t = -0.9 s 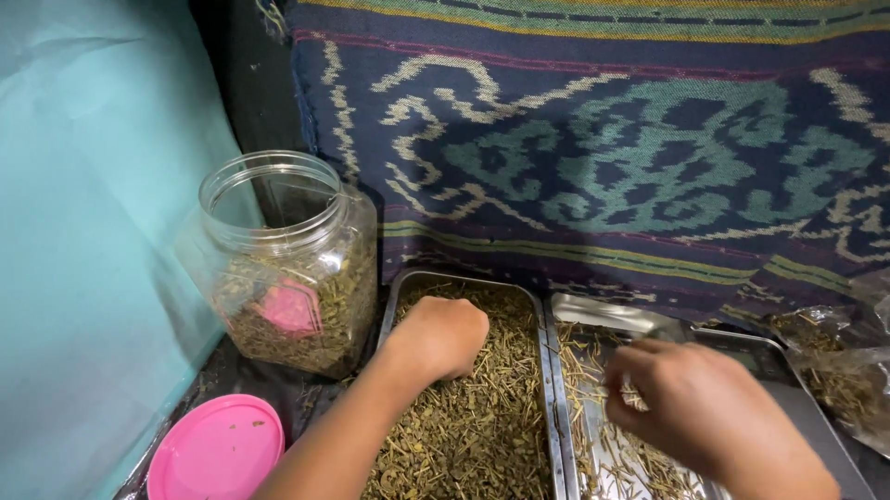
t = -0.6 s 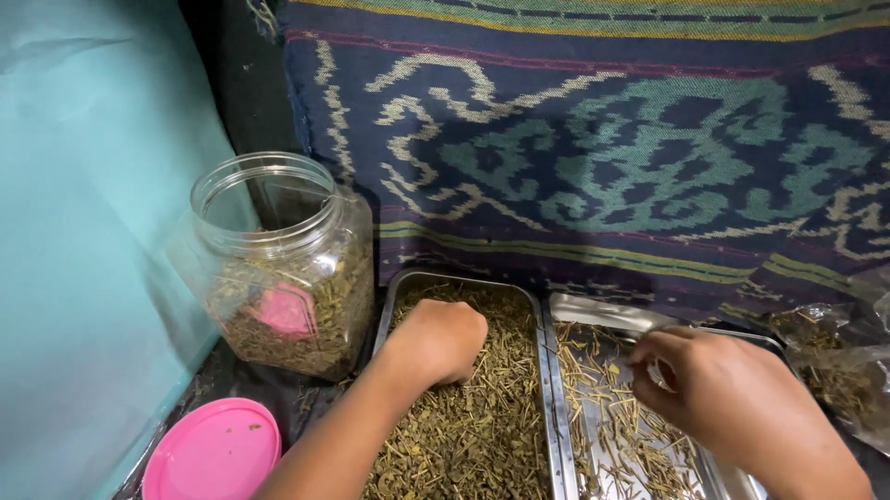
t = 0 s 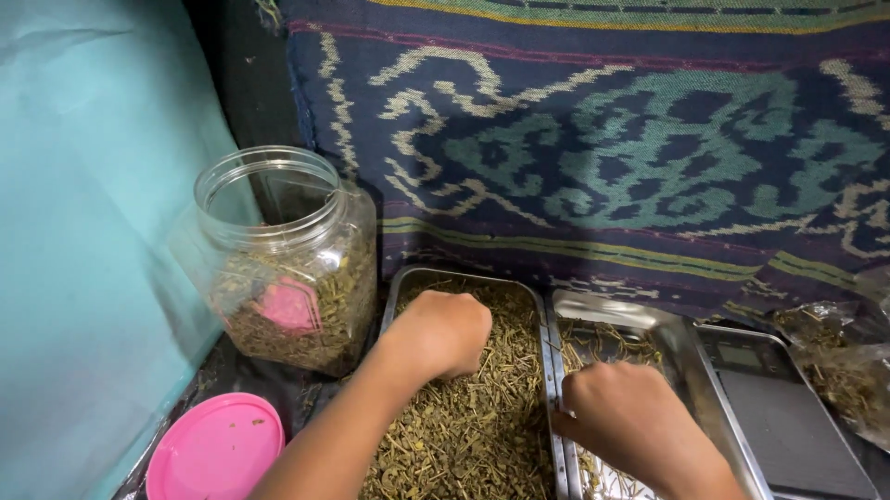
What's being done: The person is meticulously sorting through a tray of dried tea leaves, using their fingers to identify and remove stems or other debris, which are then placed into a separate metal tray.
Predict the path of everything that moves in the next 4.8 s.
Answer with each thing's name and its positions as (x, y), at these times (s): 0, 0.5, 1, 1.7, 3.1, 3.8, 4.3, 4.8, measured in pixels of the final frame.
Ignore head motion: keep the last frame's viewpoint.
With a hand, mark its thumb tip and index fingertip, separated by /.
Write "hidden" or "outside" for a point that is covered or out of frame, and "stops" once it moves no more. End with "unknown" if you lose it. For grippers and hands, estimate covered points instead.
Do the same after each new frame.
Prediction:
small dried tea stem: hidden hidden hidden hidden (529, 353) (539, 358) (535, 352) (567, 343)
left hand: (453, 344)/(452, 362) (453, 343)/(448, 365) (453, 338)/(445, 366) (480, 357)/(456, 363) (510, 361)/(497, 368) (531, 359)/(510, 351) (531, 362)/(511, 353) (516, 348)/(500, 342)
right hand: (561, 409)/(598, 426) (553, 407)/(584, 427) (532, 392)/(521, 339) (532, 395)/(535, 382) (526, 372)/(531, 360) (544, 370)/(548, 368) (539, 366)/(536, 361) (566, 358)/(564, 358)

